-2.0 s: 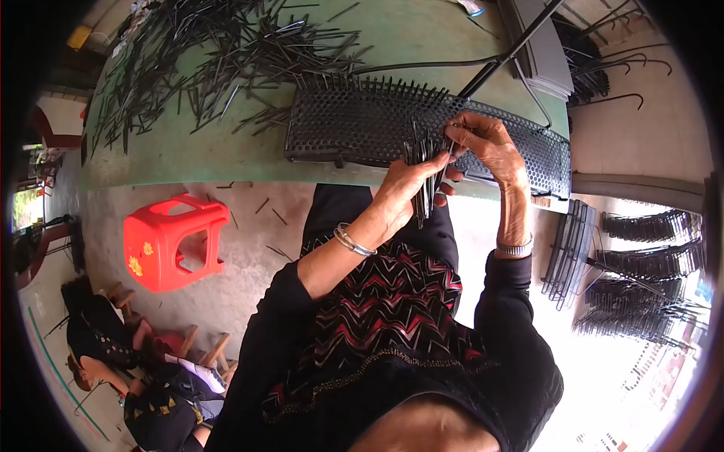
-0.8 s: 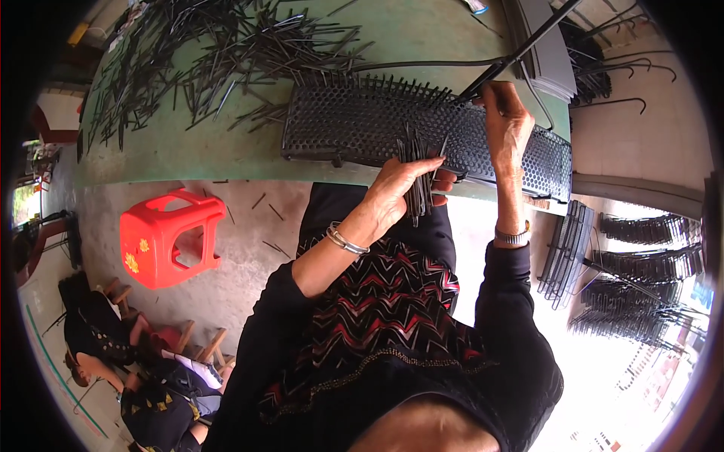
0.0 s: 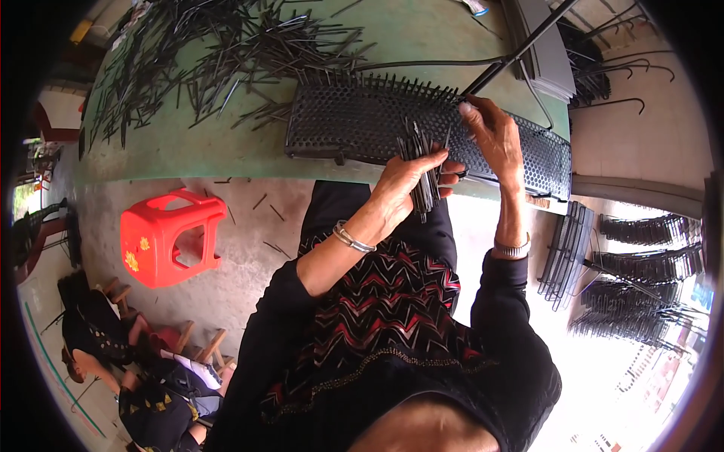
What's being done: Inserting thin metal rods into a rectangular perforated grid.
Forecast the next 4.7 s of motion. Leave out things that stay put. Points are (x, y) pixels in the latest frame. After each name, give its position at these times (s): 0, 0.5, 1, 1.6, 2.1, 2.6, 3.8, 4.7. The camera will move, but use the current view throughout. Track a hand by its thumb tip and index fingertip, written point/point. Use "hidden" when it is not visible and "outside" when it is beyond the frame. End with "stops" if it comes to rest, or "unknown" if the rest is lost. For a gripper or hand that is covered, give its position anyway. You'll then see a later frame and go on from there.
thin black metal rod: hidden (451, 152) (464, 137) (476, 100) (468, 97) hidden hidden hidden
left hand: (445, 150)/(443, 154) (451, 154)/(451, 158) (441, 141)/(447, 151) (445, 156)/(458, 159) (444, 156)/(453, 164) (457, 160)/(463, 167) (454, 159)/(456, 169) (434, 145)/(444, 161)
right hand: (463, 106)/(468, 99) (457, 137)/(456, 139) (493, 119)/(485, 121) (503, 93)/(499, 91) (476, 100)/(478, 91) (467, 143)/(464, 141) (468, 144)/(466, 144) (486, 99)/(486, 93)

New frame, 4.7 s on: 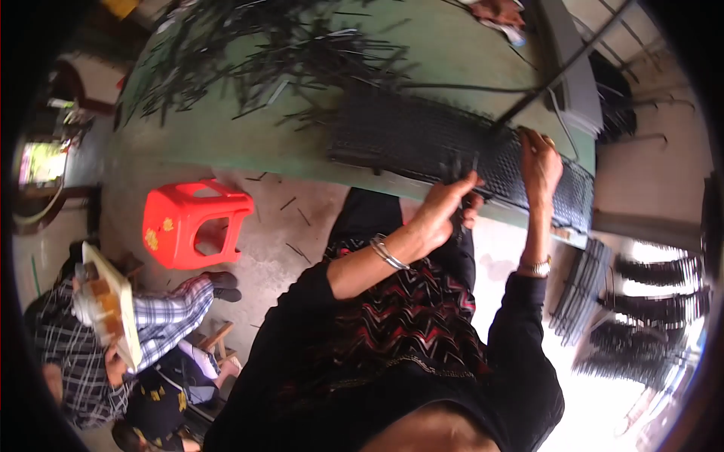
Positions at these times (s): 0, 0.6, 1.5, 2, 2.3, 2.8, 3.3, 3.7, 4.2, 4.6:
bundle of thin black metal rods: (459, 183) (365, 146) (295, 244) (305, 251) (298, 264) (321, 258) (385, 254) (396, 251) (431, 248) (456, 242)
small glass of tea: hidden (123, 278) (123, 278) (129, 273) (123, 275) (218, 241) (518, 237) (595, 212) (568, 130) (539, 127)
left hand: (474, 172)/(480, 188) (382, 134)/(402, 134) (299, 235)/(310, 245) (311, 242)/(318, 256) (304, 253)/(311, 267) (328, 246)/(346, 251) (405, 248)/(410, 265) (412, 250)/(418, 260) (443, 249)/(448, 260) (470, 243)/(471, 251)
right hand: (524, 135)/(524, 129) (394, 141)/(384, 121) (152, 285)/(123, 246) (152, 288)/(131, 256) (141, 295)/(125, 254) (231, 273)/(240, 202) (492, 251)/(539, 213) (576, 215)/(603, 202) (556, 131)/(573, 125) (531, 130)/(544, 118)

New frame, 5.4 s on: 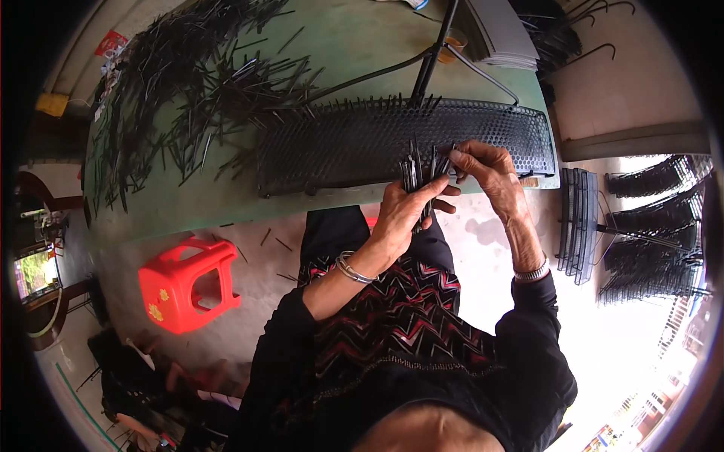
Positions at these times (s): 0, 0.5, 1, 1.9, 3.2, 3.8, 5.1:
bundle of thin black metal rods: (421, 179) (412, 179) (405, 162) (418, 178) (420, 173) (418, 179) (435, 185)
thin black metal rod: (448, 162) (440, 168) (443, 164) (453, 96) hidden hidden hidden
thin black metal rod: hidden hidden hidden hidden hidden (456, 140) (459, 98)
left hand: (447, 177)/(449, 179) (433, 175)/(438, 181) (423, 154)/(430, 160) (425, 164)/(439, 168) (431, 159)/(439, 166) (433, 161)/(442, 166) (447, 178)/(456, 184)
right hand: (452, 157)/(447, 158) (449, 152)/(442, 148) (460, 140)/(453, 137) (477, 82)/(473, 75) (449, 125)/(450, 127) (481, 117)/(474, 114) (463, 97)/(459, 89)

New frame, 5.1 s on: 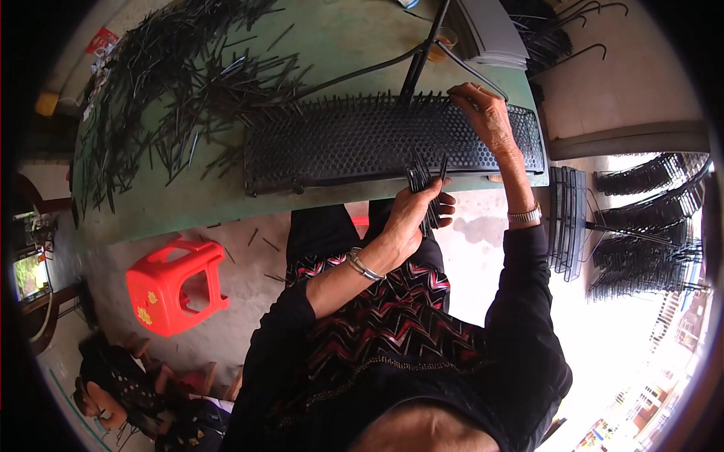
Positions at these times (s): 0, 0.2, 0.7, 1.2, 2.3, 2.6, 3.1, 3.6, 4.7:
bundle of thin black metal rods: (425, 186) (421, 186) (418, 176) (421, 176) (429, 188) (429, 188) (431, 177) (430, 179) (442, 178)
thin black metal rod: hidden hidden hidden (444, 162) (470, 94) (468, 96) (463, 96) hidden hidden
left hand: (438, 179)/(447, 185) (435, 174)/(444, 180) (434, 160)/(444, 166) (438, 167)/(446, 170) (440, 177)/(449, 183) (441, 177)/(449, 181) (443, 171)/(449, 183) (443, 166)/(452, 176) (461, 169)/(464, 179)
right hand: (456, 98)/(451, 90) (468, 95)/(462, 84) (506, 123)/(457, 119) (451, 149)/(446, 146) (491, 85)/(490, 80) (487, 86)/(488, 82) (471, 95)/(468, 86) (467, 99)/(470, 87) (486, 134)/(479, 133)

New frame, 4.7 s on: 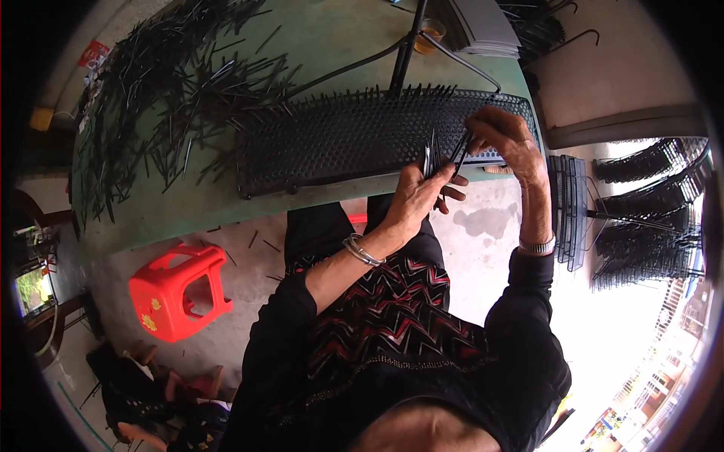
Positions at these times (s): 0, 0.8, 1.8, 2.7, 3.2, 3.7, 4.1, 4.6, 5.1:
bundle of thin black metal rods: (434, 172) (436, 185) (435, 184) (432, 180) (454, 189) (441, 177) (434, 177) (439, 193) (438, 187)
thin black metal rod: (460, 150) (485, 101) (462, 91) hidden hidden hidden hidden hidden hidden
thin black metal rod: hidden hidden hidden hidden hidden (464, 161) (472, 173) (469, 99) (467, 96)
left hand: (453, 162)/(458, 172) (448, 163)/(459, 170) (444, 173)/(452, 180) (445, 172)/(451, 179) (468, 179)/(473, 188) (460, 174)/(463, 179) (454, 170)/(459, 173) (452, 182)/(457, 188) (451, 177)/(459, 185)
right hand: (478, 125)/(471, 125) (510, 87)/(504, 84) (469, 85)/(466, 79) (531, 99)/(536, 104) (517, 118)/(522, 127) (475, 150)/(472, 154) (475, 148)/(472, 151) (492, 94)/(491, 91) (487, 86)/(485, 82)

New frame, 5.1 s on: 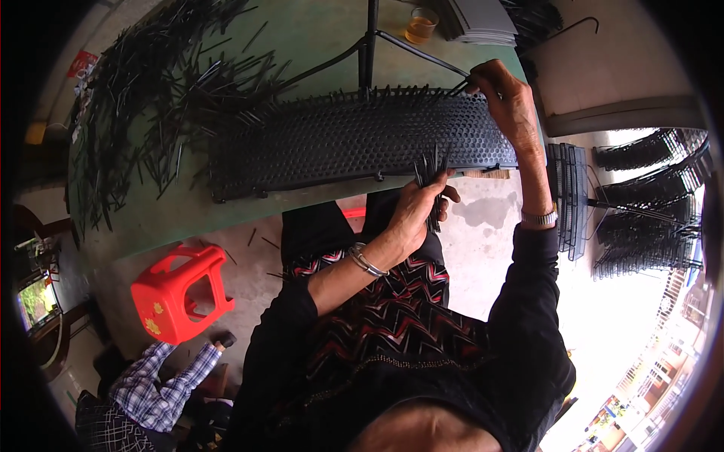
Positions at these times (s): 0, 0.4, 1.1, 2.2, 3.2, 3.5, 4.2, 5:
bundle of thin black metal rods: (431, 183) (431, 179) (423, 173) (430, 175) (428, 180) (429, 174) (434, 164) (434, 165)
thin black metal rod: hidden hidden hidden (482, 95) (466, 91) (468, 93) hidden hidden
left hand: (444, 173)/(453, 180) (443, 171)/(452, 177) (437, 157)/(447, 164) (440, 157)/(452, 165) (440, 169)/(445, 177) (441, 162)/(450, 171) (457, 149)/(462, 155) (446, 151)/(452, 156)
right hand: (478, 77)/(476, 73) (465, 90)/(462, 83) (464, 86)/(467, 83) (506, 90)/(501, 85) (471, 96)/(468, 86) (474, 91)/(472, 85) (468, 123)/(466, 130) (478, 92)/(484, 93)

